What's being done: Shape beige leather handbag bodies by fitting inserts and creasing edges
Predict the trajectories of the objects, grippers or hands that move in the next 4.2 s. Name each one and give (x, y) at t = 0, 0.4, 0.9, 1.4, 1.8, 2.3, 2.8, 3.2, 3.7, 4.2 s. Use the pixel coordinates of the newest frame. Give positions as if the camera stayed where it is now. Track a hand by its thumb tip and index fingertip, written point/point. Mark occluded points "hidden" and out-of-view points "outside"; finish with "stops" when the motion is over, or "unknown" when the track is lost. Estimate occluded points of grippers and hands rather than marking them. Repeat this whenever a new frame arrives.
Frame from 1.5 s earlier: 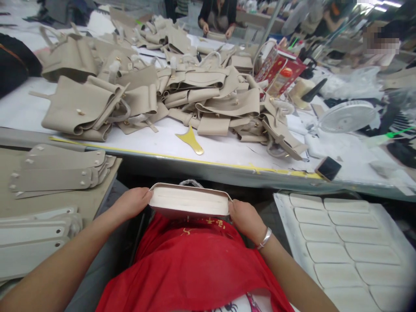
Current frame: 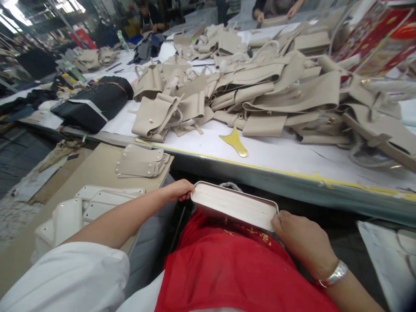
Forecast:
beige leather handbag body with white base insert: (235, 207) (234, 208) (234, 207) (232, 207) (228, 204) (226, 202) (226, 203) (226, 203) (225, 203) (231, 205)
left hand: (193, 191)/(190, 197) (198, 186)/(191, 197) (199, 189)/(190, 194) (198, 177)/(189, 187) (257, 239)/(265, 222) (255, 238)/(263, 220) (257, 240)/(263, 219) (255, 240)/(263, 219) (256, 222)/(261, 217) (204, 186)/(199, 180)
right hand: (279, 220)/(282, 227) (279, 220)/(283, 228) (276, 221)/(280, 227) (274, 216)/(282, 230) (278, 216)/(281, 226) (272, 215)/(277, 226) (275, 217)/(279, 229) (277, 216)/(279, 223) (268, 210)/(277, 220) (262, 210)/(276, 222)

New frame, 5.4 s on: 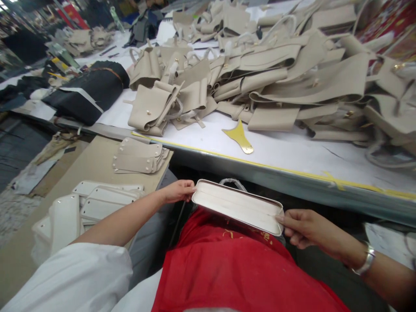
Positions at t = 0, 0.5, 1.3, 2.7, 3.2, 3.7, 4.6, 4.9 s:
beige leather handbag body with white base insert: (238, 208) (238, 204) (233, 209) (234, 215) (238, 214) (232, 212) stops
left hand: (197, 189)/(191, 191) (202, 186)/(194, 190) (200, 191)/(191, 190) (237, 200)/(247, 204) (239, 203)/(247, 205) (219, 198)/(230, 200) (220, 216)/(226, 207) (229, 228)/(231, 226)
right hand: (273, 215)/(286, 229) (274, 210)/(286, 227) (276, 219)/(290, 228) (269, 212)/(264, 211) (262, 206)/(268, 210) (236, 200)/(244, 196) (260, 220)/(261, 217) (264, 245)/(260, 241)

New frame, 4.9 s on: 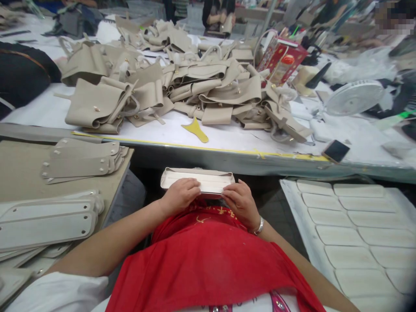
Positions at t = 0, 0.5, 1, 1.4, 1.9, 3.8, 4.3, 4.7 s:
yellow Y-shaped creasing tool: (196, 130) (196, 130) (196, 130) (196, 130) (196, 130) (196, 130) (195, 127) (223, 134)
left hand: (199, 194)/(200, 194) (200, 192)/(202, 192) (201, 187)/(200, 189) (199, 186)/(198, 188) (198, 183)/(198, 185) (191, 188)/(196, 173) (232, 194)/(227, 171) (232, 200)/(231, 172)
right hand: (225, 197)/(222, 197) (224, 192)/(222, 194) (223, 191)/(233, 191) (221, 190)/(220, 203) (214, 188)/(209, 194) (214, 172)/(208, 183) (196, 130)/(201, 124) (227, 142)/(228, 133)

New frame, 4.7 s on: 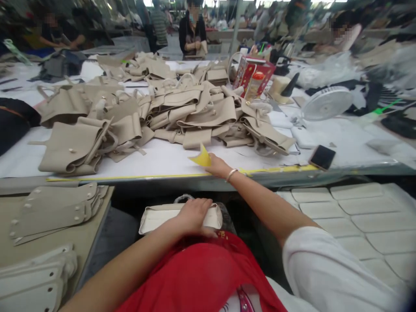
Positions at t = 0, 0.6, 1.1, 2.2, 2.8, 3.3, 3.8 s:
yellow Y-shaped creasing tool: (203, 158) (222, 209) (224, 209) (226, 213) (224, 209) (233, 201) (236, 211)
left hand: (214, 239)/(212, 203) (216, 191)/(217, 206) (209, 185)/(216, 201) (212, 198)/(213, 207) (211, 209)/(212, 191) (209, 205)/(213, 189) (215, 207)/(220, 208)
right hand: (205, 168)/(206, 158) (222, 199)/(227, 205) (214, 194)/(221, 200) (212, 199)/(218, 203) (213, 196)/(217, 200) (225, 185)/(223, 203) (227, 193)/(222, 206)

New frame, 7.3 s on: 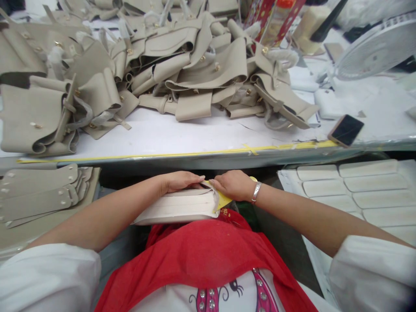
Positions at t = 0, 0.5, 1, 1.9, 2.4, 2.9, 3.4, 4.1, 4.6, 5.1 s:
yellow Y-shaped creasing tool: (223, 195) (225, 199) (217, 194) (243, 193) (235, 213) (235, 228) (227, 228) (227, 217) (257, 212) (225, 182)
left hand: (207, 176)/(209, 189) (204, 188)/(202, 197) (196, 194)/(197, 192) (215, 228)/(211, 184) (216, 214)/(215, 188) (213, 213)/(216, 186) (204, 217)/(216, 195) (226, 203)/(226, 182) (201, 201)/(197, 187) (213, 224)/(207, 191)
right hand: (210, 182)/(220, 187) (208, 188)/(218, 189) (194, 190)/(203, 188) (232, 182)/(245, 190) (231, 196)/(227, 209) (226, 229)/(219, 219) (220, 222)/(215, 213) (221, 213)/(220, 208) (252, 208)/(249, 201) (210, 183)/(213, 191)

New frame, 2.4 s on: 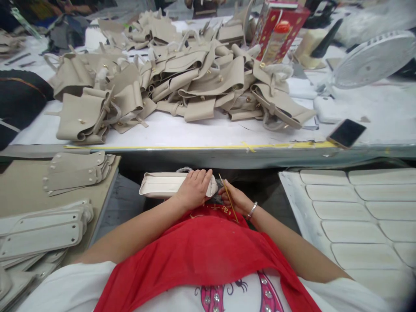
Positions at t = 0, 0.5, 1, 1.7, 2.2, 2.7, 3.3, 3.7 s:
yellow Y-shaped creasing tool: (229, 197) (225, 201) (218, 203) (220, 196) (242, 187) (216, 160) (165, 169) (149, 170)
left hand: (211, 194)/(212, 171) (208, 193)/(212, 168) (200, 196)/(212, 177) (219, 184)/(221, 168) (198, 180)/(197, 171) (206, 198)/(204, 173) (127, 172)/(151, 169) (124, 173)/(150, 171)
right hand: (225, 181)/(222, 194) (216, 199)/(212, 196) (212, 195)/(209, 193) (214, 191)/(215, 191) (237, 181)/(238, 180) (204, 160)/(208, 169) (164, 169)/(172, 166) (136, 164)/(152, 164)

